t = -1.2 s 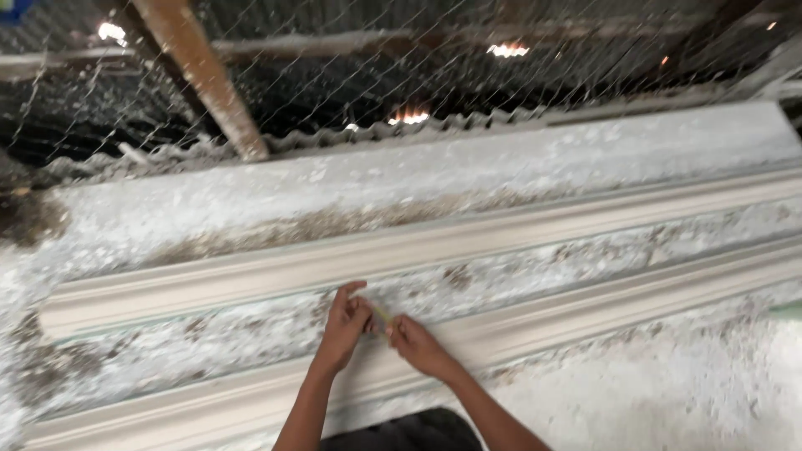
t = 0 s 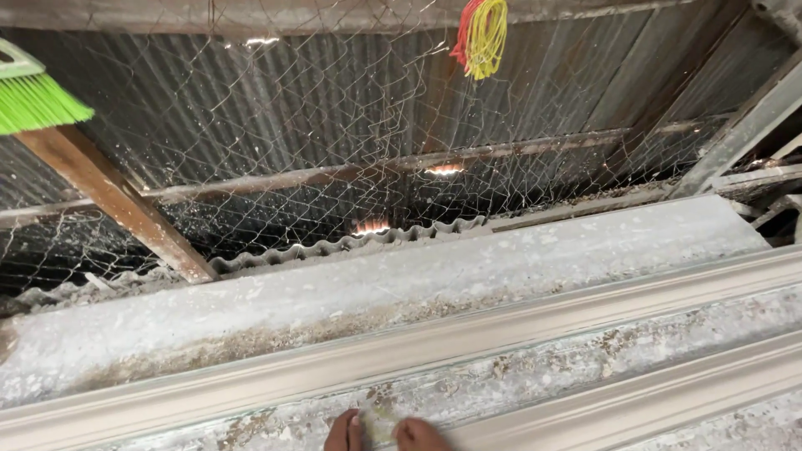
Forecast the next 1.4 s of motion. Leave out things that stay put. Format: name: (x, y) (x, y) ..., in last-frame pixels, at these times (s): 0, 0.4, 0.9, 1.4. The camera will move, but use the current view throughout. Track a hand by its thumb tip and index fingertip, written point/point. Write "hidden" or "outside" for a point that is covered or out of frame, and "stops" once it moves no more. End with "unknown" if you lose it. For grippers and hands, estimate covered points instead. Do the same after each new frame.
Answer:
small coil of yellow string: (380, 423) (530, 99) (506, 35) hidden
right hand: (401, 420)/(404, 428) (530, 128)/(520, 145) (513, 33)/(509, 51) (462, 154)/(452, 156)

